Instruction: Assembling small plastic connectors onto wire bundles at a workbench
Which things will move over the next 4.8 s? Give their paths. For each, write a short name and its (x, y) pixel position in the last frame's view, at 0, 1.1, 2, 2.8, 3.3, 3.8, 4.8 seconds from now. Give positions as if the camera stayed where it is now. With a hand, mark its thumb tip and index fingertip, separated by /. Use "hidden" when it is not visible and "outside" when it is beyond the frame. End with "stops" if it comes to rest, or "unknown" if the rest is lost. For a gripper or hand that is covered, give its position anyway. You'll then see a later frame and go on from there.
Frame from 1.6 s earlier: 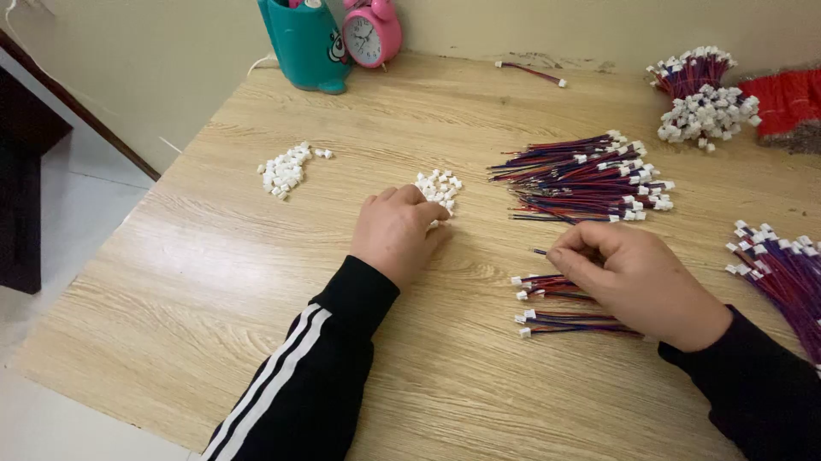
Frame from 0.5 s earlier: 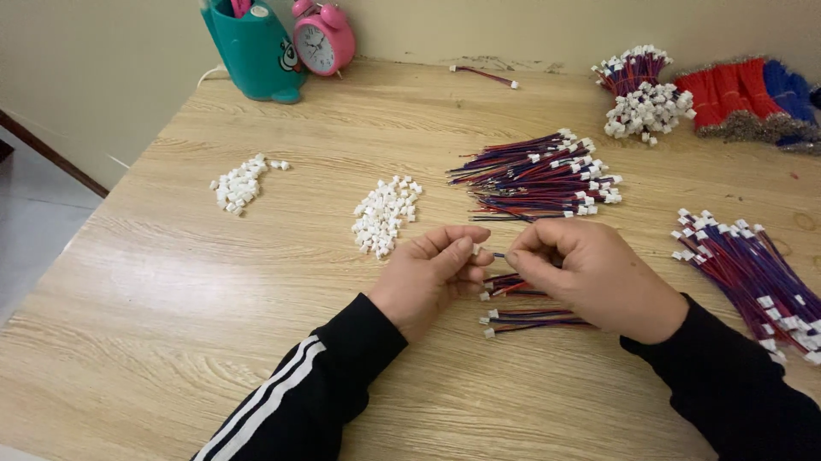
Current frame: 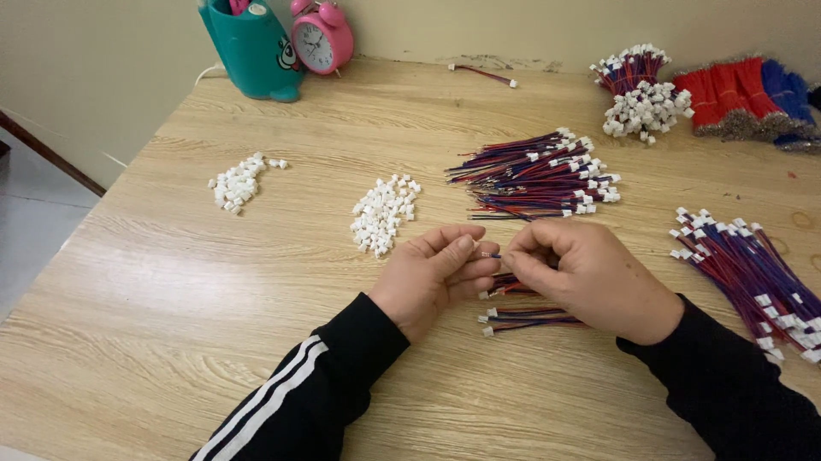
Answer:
small white plastic connector: (477, 250) (488, 252) (486, 251) (489, 252) (490, 253) (490, 252) (492, 259)
left hand: (471, 243)/(479, 234) (480, 253)/(485, 242) (476, 250)/(487, 243) (480, 253)/(486, 243) (483, 254)/(488, 247) (484, 251)/(490, 245) (489, 256)/(495, 252)

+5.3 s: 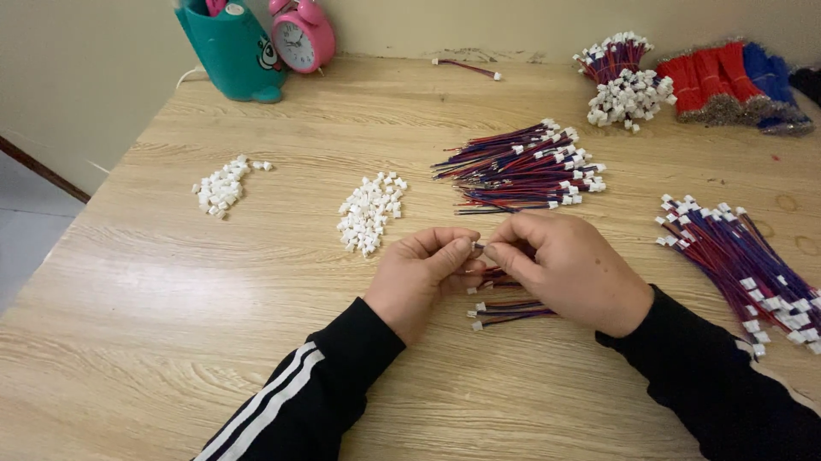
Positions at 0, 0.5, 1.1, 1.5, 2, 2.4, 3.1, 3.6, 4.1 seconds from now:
red, blue and black wire set with white plug: (484, 247) (478, 246) (483, 245) (483, 246) (484, 246) (480, 249) (527, 264) (527, 264) hidden
red, blue and black wire set with white plug: hidden hidden hidden hidden hidden hidden (519, 212) (540, 190) (490, 252)
left hand: (468, 242)/(476, 239) (463, 240)/(463, 226) (464, 243)/(463, 223) (463, 245)/(464, 224) (464, 247)/(465, 223) (466, 248)/(468, 225) (479, 265)/(487, 255) (466, 242)/(472, 211) (487, 256)/(493, 253)
right hand: (490, 249)/(490, 254) (488, 255)/(480, 250) (500, 249)/(500, 251) (499, 249)/(500, 251) (499, 249)/(505, 252) (491, 249)/(501, 255) (549, 224)/(556, 216) (587, 184)/(591, 169) (498, 262)/(497, 250)

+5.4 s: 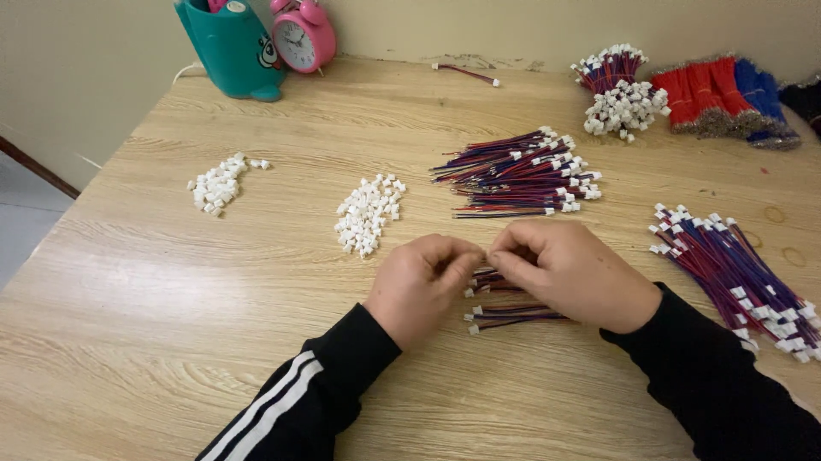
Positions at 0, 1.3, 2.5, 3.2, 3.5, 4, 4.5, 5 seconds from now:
red, blue and black wire set with white plug: (488, 255) (482, 250) (487, 242) (508, 272) (505, 269) (509, 255) (509, 229) (499, 227)
small white plastic connector: hidden hidden hidden (485, 252) (495, 260) (501, 249) (499, 234) (489, 232)
left hand: (474, 255)/(480, 255) (466, 249)/(470, 253) (432, 201)/(431, 206) (478, 235)/(493, 239) (488, 251)/(502, 252) (493, 247)/(503, 238) (493, 237)/(500, 232) (483, 230)/(488, 231)
right hand: (495, 257)/(491, 265) (493, 250)/(498, 261) (502, 247)/(498, 249) (520, 277)/(514, 277) (514, 278)/(511, 277) (520, 262)/(517, 261) (520, 235)/(522, 236) (515, 227)/(509, 234)

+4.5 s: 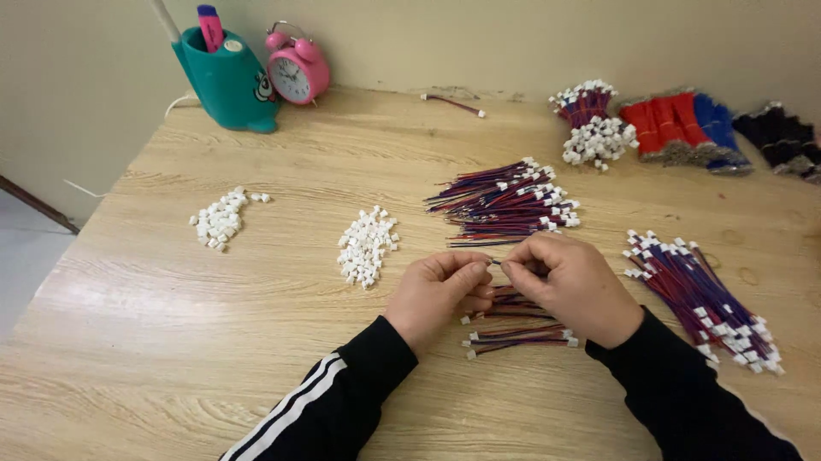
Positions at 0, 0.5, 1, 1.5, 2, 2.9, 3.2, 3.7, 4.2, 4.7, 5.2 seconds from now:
red, blue and black wire set with white plug: (498, 262) (488, 261) (486, 265) (488, 262) (484, 270) (488, 271) (488, 272) (487, 275) (477, 269) (483, 268) (484, 270)
small white plastic connector: (488, 264) (479, 262) (478, 264) (464, 254) (467, 259) (475, 269) (477, 272) (480, 274) (468, 265) (471, 268) (473, 269)
left hand: (482, 267)/(488, 260) (473, 262)/(478, 262) (473, 261)/(477, 263) (461, 255)/(465, 251) (462, 260)/(468, 256) (468, 270)/(477, 261) (471, 272)/(478, 262) (475, 274)/(480, 267) (465, 264)/(473, 259) (467, 265)/(476, 261) (472, 267)/(478, 262)
right hand: (508, 269)/(509, 269) (503, 260)/(497, 266) (497, 266)/(494, 269) (500, 261)/(497, 269) (496, 271)/(493, 276) (501, 273)/(504, 279) (501, 269)/(504, 275) (497, 273)/(500, 279) (487, 275)/(476, 272) (498, 269)/(504, 276) (500, 271)/(510, 283)

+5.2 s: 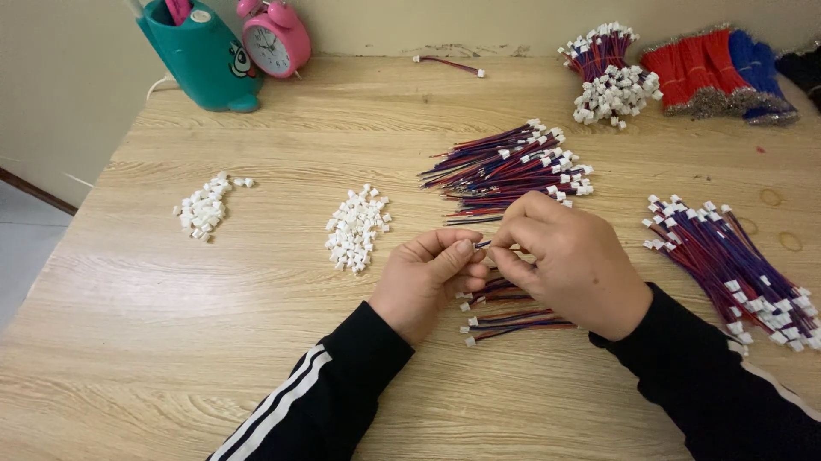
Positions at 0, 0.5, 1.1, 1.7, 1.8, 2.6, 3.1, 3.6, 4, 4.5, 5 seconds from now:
red, blue and black wire set with white plug: (485, 245) (498, 243) (512, 260) (512, 260) (512, 260) (512, 260) hidden hidden hidden hidden hidden
red, blue and black wire set with white plug: hidden hidden (492, 213) (497, 220) (497, 220) (509, 218) (501, 312) (507, 268) (490, 249) (468, 240) (462, 236)
red, blue and black wire set with white plug: hidden hidden (489, 221) (489, 228) (490, 228) (457, 244) stops
left hand: (471, 242)/(479, 237) (473, 244)/(477, 236) (470, 250)/(475, 248) (471, 250)/(476, 244) (472, 250)/(477, 244) (468, 248)/(473, 232) (509, 296)/(520, 273) (460, 260)/(462, 272) (448, 259)/(447, 279) (456, 243)/(459, 239) (445, 238)/(449, 240)
right hand: (499, 245)/(510, 258) (511, 232)/(509, 230) (537, 223)/(537, 207) (530, 236)/(538, 219) (531, 236)/(535, 222) (557, 226)/(559, 216) (525, 305)/(518, 297) (576, 270)/(577, 259) (505, 250)/(505, 220) (484, 235)/(485, 245) (479, 233)/(469, 221)

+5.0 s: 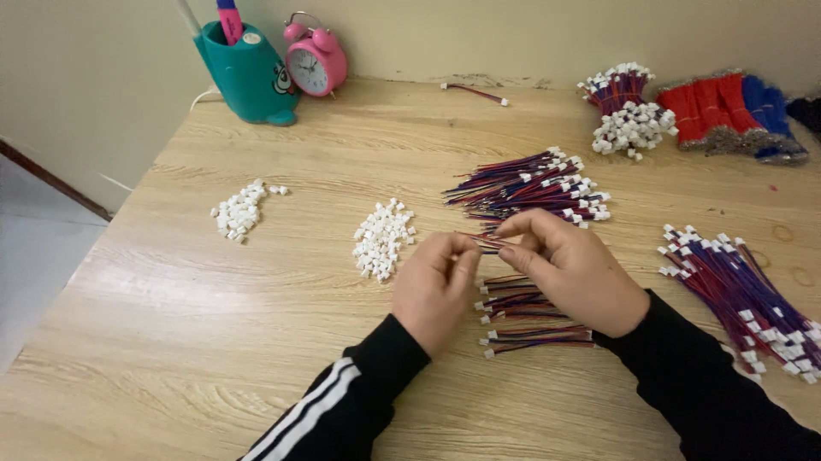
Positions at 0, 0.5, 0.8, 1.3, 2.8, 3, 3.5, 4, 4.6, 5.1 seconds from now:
red, blue and black wire set with white plug: (491, 250) (489, 247) (491, 247) (497, 251) (492, 271) stops
left hand: (473, 252)/(476, 254) (406, 203)/(409, 194) (410, 213)/(405, 208) (422, 213)/(414, 209) (480, 268)/(484, 271) stops
right hand: (505, 249)/(495, 237) (509, 249)/(511, 259) (507, 254)/(511, 263) (509, 253)/(505, 262) (500, 269)/(500, 277) (501, 271)/(502, 275) (503, 264)/(501, 268) (501, 268)/(502, 270) (501, 261)/(499, 265) (501, 269)/(500, 272)

